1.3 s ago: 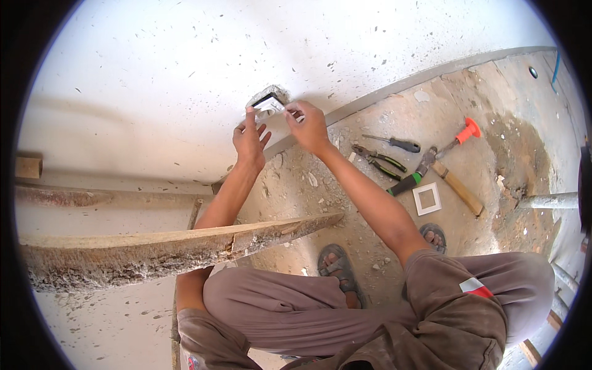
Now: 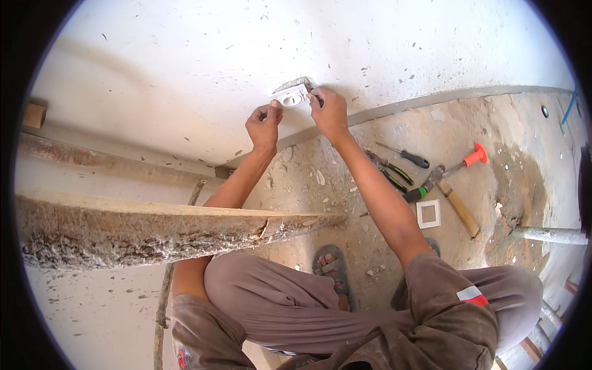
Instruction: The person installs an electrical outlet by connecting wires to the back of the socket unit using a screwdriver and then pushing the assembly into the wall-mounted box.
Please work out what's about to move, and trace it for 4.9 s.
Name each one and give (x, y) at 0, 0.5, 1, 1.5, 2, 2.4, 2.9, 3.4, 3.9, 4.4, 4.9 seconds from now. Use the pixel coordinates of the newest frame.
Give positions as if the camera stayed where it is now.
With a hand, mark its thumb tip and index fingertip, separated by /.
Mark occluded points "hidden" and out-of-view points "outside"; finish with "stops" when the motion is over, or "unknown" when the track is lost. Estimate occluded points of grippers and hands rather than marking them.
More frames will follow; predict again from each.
black-handled screwdriver: (407, 155) (407, 155) (407, 155) (407, 155) (407, 155) (407, 155) (407, 155) (407, 155) (407, 155) (399, 149) (342, 175)
left hand: (274, 102)/(276, 108) (274, 99)/(278, 109) (265, 114)/(274, 121) (290, 161)/(291, 155) (290, 153)/(290, 148) (290, 153)/(290, 149) (289, 153)/(289, 149) (288, 152)/(288, 149) (276, 156)/(277, 156) (273, 165)/(276, 163) (286, 150)/(292, 152)
right hand: (310, 94)/(313, 96) (308, 92)/(313, 95) (359, 134)/(361, 133) (338, 177)/(340, 176) (297, 156)/(298, 145) (296, 154)/(295, 148) (294, 153)/(293, 148) (290, 151)/(288, 149) (336, 143)/(336, 141) (402, 157)/(401, 144) (349, 181)/(343, 173)

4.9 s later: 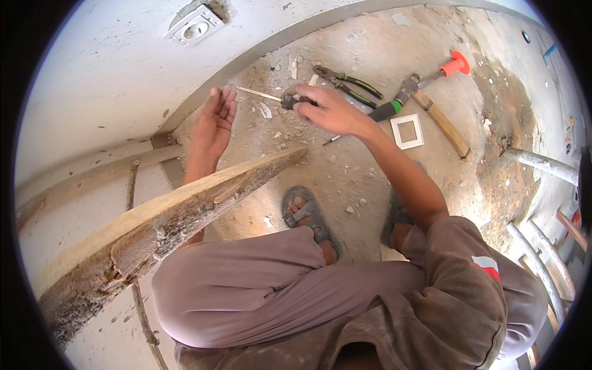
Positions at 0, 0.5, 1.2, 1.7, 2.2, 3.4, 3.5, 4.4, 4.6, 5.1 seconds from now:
black-handled screwdriver: (286, 101) (267, 124) (273, 104) (260, 91) (241, 70) (237, 71) (234, 75) (236, 78) (243, 77) (253, 79)
small metal screw: hidden (226, 100) (230, 75) (222, 44) (214, 26) hidden hidden hidden hidden hidden
left hand: (212, 91)/(220, 90) (216, 101)/(224, 100) (221, 71)/(230, 70) (217, 48)/(228, 46) (209, 29)/(219, 26) (185, 34)/(209, 41) (183, 36)/(206, 40) (188, 35)/(212, 45) (185, 37)/(212, 46) (185, 41)/(211, 48)
right hand: (296, 106)/(288, 98) (277, 132)/(269, 117) (279, 112)/(273, 97) (264, 101)/(257, 82) (242, 78)/(236, 58) (237, 78)/(233, 56) (234, 82)/(231, 60) (230, 73)/(233, 58) (237, 74)/(236, 57) (249, 80)/(247, 60)

